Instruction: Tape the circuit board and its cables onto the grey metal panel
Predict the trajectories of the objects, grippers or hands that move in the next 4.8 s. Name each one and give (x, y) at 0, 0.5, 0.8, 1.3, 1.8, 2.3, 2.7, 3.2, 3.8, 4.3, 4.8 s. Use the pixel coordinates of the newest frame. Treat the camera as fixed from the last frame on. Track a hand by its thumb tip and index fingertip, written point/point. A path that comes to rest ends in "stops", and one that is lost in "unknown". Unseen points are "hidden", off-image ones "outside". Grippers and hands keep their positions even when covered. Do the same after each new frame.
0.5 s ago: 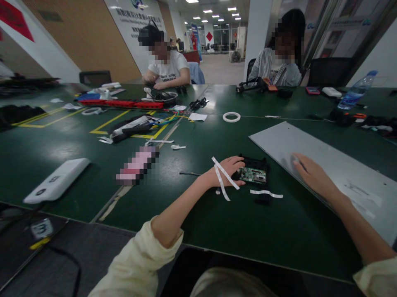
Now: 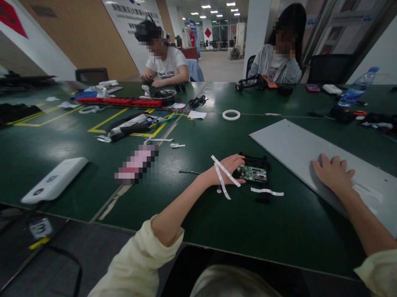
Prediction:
grey metal panel: (323, 166) (317, 165) (305, 165) (303, 165) (289, 169) (272, 175) (268, 176) stops
white tape strip: (221, 181) (221, 182) (222, 182) (222, 183) (222, 182) (208, 214) (208, 214) (208, 214) (208, 214) (203, 218) (186, 289)
left hand: (244, 183)/(246, 166) (244, 182)/(248, 166) (246, 180)/(249, 163) (245, 177)/(248, 160) (246, 177)/(249, 159) (246, 178)/(250, 162) (249, 178)/(251, 160) (249, 181)/(253, 157) (250, 181)/(252, 160) stops

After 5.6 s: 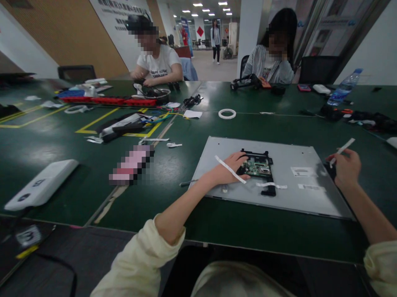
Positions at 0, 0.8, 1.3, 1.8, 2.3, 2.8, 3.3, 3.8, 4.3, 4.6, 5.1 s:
white tape strip: (342, 149) (318, 147) (315, 147) (310, 147) (301, 146) (278, 171) (278, 163) (274, 155) (261, 152) (240, 158) (228, 166)
white tape strip: (230, 169) (226, 168) (225, 167) (225, 167) (224, 164) (244, 169) (238, 157) (239, 150) (224, 148) (202, 145) (208, 153)
left hand: (249, 178)/(249, 158) (245, 178)/(246, 158) (245, 176)/(246, 157) (245, 177)/(247, 156) (245, 164)/(247, 147) (273, 169)/(271, 166) (269, 155)/(264, 161) (260, 143)/(255, 148) (245, 138)/(241, 148) (229, 140)/(226, 150) (228, 155)/(221, 160)
right hand: (331, 155)/(338, 148) (312, 153)/(315, 148) (309, 154)/(311, 147) (305, 155)/(307, 148) (300, 161)/(294, 150) (280, 184)/(268, 169) (281, 174)/(275, 174) (279, 167)/(275, 164) (279, 167)/(273, 162) (275, 167)/(269, 161) (238, 190)/(230, 181)

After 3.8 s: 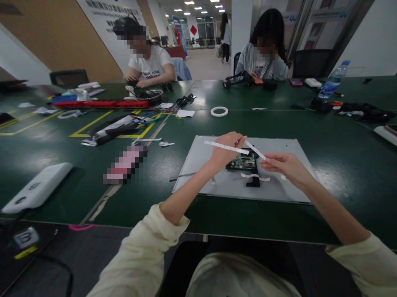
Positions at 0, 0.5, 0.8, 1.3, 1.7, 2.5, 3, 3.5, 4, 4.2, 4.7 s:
white tape strip: (255, 149) (243, 147) (225, 154) (218, 162) (219, 163) (218, 162) (218, 161) (217, 159) stops
white tape strip: (226, 147) (211, 146) (189, 144) (198, 151) (201, 153) (202, 152) (196, 149) (210, 160) (216, 158) (238, 143) (253, 145)
left hand: (246, 139)/(242, 144) (231, 134)/(228, 145) (215, 137)/(213, 148) (217, 152)/(211, 157) (219, 157)/(213, 156) (218, 156)/(209, 153) (209, 146)/(203, 150) (222, 151)/(218, 154) (214, 148)/(211, 151) (205, 143)/(203, 147) (224, 147)/(227, 143)
right hand: (264, 161)/(262, 158) (263, 161)/(259, 157) (259, 161)/(254, 155) (225, 185)/(218, 177) (220, 194)/(214, 179) (219, 196)/(212, 184) (221, 192)/(214, 184) (234, 162)/(233, 157) (235, 164)/(238, 162) (253, 149)/(256, 147) (264, 147)/(267, 146)

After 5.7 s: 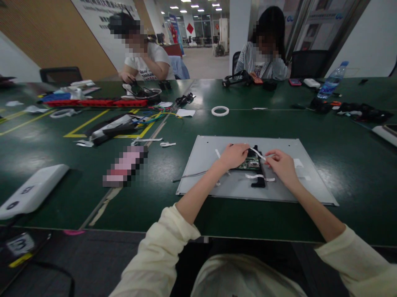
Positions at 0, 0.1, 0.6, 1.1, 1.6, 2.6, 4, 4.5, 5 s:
white tape strip: (260, 176) (260, 176) (260, 176) (260, 176) (260, 176) (260, 176) (261, 174) (262, 169) (261, 167)
left hand: (247, 151)/(252, 147) (247, 151)/(251, 148) (246, 151)/(250, 148) (245, 152)/(251, 148) (246, 151)/(250, 147) (244, 151)/(251, 144) (255, 171)/(243, 179) (256, 167)/(254, 171) (257, 166)/(252, 170)
right hand: (267, 159)/(265, 156) (267, 161)/(265, 157) (264, 161)/(263, 160) (268, 161)/(268, 166) (267, 167)/(263, 171) (270, 163)/(266, 167) (269, 162)/(263, 164) (264, 168)/(259, 169) (267, 167)/(270, 176)

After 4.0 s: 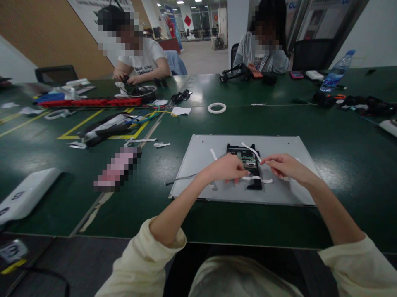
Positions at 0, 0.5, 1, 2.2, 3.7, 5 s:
left hand: (250, 174)/(239, 182) (252, 170)/(249, 175) (252, 170)/(248, 173) (250, 177)/(250, 182) (252, 177)/(247, 177) (246, 181)/(239, 180)
right hand: (266, 164)/(261, 165) (260, 172)/(256, 172) (264, 170)/(267, 179) (266, 180)/(267, 185) (262, 179)/(272, 185) (270, 182)/(275, 185)

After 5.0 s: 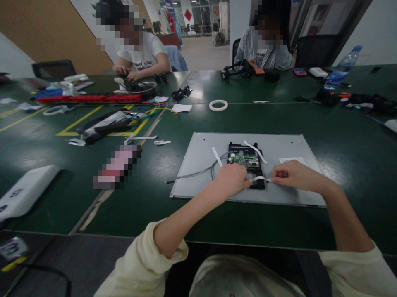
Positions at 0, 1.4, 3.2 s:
white tape strip: (259, 177) (261, 178) (331, 162)
left hand: (248, 180)/(241, 179) (245, 181)/(239, 181) (249, 208)/(232, 211)
right hand: (273, 181)/(278, 185) (277, 174)/(286, 180) unknown

